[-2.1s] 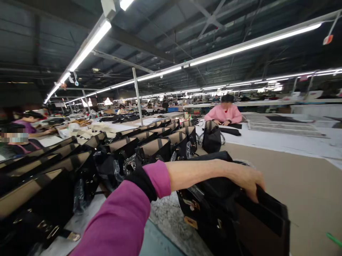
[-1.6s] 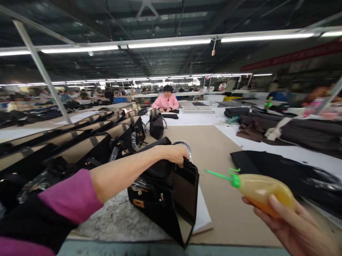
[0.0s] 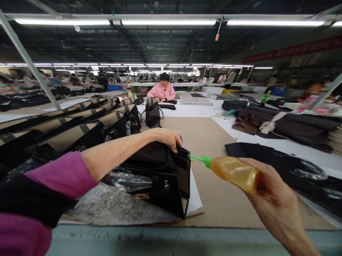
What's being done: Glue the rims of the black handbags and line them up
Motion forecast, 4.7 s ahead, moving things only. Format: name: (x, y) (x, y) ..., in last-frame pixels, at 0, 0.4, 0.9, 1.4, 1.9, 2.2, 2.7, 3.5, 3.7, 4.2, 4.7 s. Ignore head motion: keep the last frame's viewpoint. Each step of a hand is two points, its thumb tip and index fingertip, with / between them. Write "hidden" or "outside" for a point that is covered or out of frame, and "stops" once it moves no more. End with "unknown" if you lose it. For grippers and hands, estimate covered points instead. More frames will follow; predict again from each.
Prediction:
glue squeeze bottle with green nozzle: (234, 173) (235, 169) (233, 176) (227, 191) (218, 202) (215, 210) (219, 212) (213, 190) (211, 195) (213, 195) (213, 202)
black handbag with wrapped handles: (158, 178) (158, 177) (157, 177) (159, 177) (159, 175) (155, 179) (150, 204) (149, 201) (148, 202) (148, 207) (147, 210)
left hand: (174, 153)/(178, 155) (175, 155)/(179, 156) (174, 154)/(179, 157) (175, 155)/(179, 157) (175, 158)/(178, 160) (173, 169)/(177, 170) (161, 177)/(168, 180) (160, 182)/(171, 180) (159, 184)/(170, 182) (160, 193)/(169, 186) (158, 197)/(169, 190)
right hand: (236, 178)/(240, 163) (239, 177)/(246, 163) (236, 183)/(242, 168) (233, 196)/(229, 183) (230, 209)/(218, 193) (226, 219)/(214, 200) (219, 214)/(222, 203) (211, 193)/(216, 183) (210, 198)/(214, 189) (214, 196)/(217, 190) (214, 202)/(216, 197)

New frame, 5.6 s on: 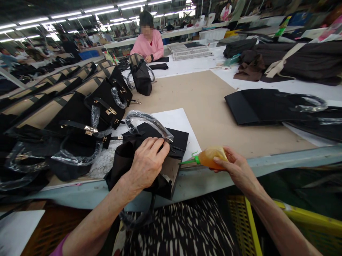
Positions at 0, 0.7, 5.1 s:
glue squeeze bottle with green nozzle: (212, 158) (214, 186) hidden
black handbag with wrapped handles: (150, 162) (151, 158) (142, 85)
left hand: (160, 151)/(168, 144) (161, 151)/(169, 145) (232, 107)/(226, 108)
right hand: (214, 157)/(214, 152) (216, 189)/(214, 176) unknown

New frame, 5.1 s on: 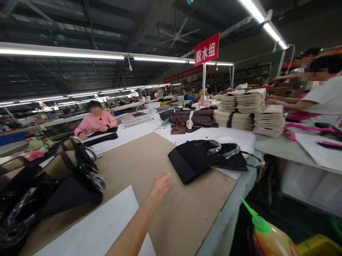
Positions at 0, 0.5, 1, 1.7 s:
black handbag with wrapped handles: (193, 159) (193, 154) (151, 203) outside
left hand: (168, 174)/(166, 175) (187, 161)/(185, 162) (148, 216)/(149, 206) outside

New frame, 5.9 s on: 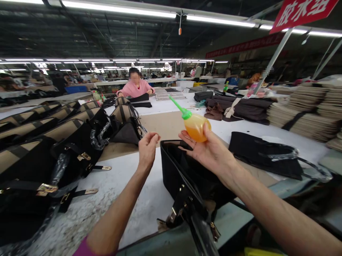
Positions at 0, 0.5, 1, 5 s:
black handbag with wrapped handles: (192, 181) (199, 190) (166, 182) (130, 158)
left hand: (160, 137)/(161, 137) (184, 196)/(192, 194) (138, 159)/(143, 163) (123, 127)/(128, 127)
right hand: (205, 121)/(192, 126) (203, 118)/(191, 123) (197, 125)/(187, 127) unknown

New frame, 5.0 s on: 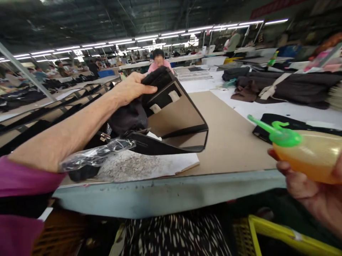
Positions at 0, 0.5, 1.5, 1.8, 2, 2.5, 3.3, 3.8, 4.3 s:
glue squeeze bottle with green nozzle: hidden (228, 152) (209, 163) (214, 172) (231, 169) (256, 142) (242, 117) (241, 123) (244, 126)
black handbag with wrapped handles: (158, 117) (152, 135) (138, 137) (142, 137) (148, 135) (161, 146) (164, 146) stops
left hand: (154, 91)/(157, 93) (143, 113)/(144, 116) (128, 119)/(127, 117) (133, 117)/(134, 115) (141, 113)/(142, 112) (176, 121)/(178, 122) (181, 120)/(183, 121) (182, 122)/(184, 122) (183, 123)/(186, 124)

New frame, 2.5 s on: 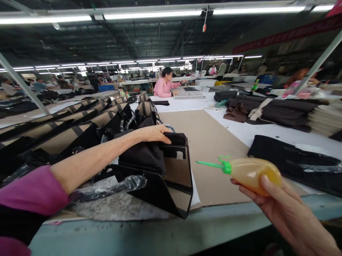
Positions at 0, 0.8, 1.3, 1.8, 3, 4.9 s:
glue squeeze bottle with green nozzle: (253, 175) (236, 148) (236, 154) (239, 157) (226, 191) hidden
black handbag with wrapped handles: (155, 173) (158, 172) (159, 173) (160, 172) (165, 174) (153, 188)
left hand: (171, 145)/(173, 145) (176, 144)/(178, 144) (178, 145)/(179, 145) (178, 147)/(181, 147) (184, 155)/(183, 153) (164, 166)/(171, 165)
right hand: (257, 175)/(248, 164) (235, 153)/(243, 139) (237, 157)/(244, 146) (240, 161)/(245, 149) (225, 195)/(227, 183) unknown

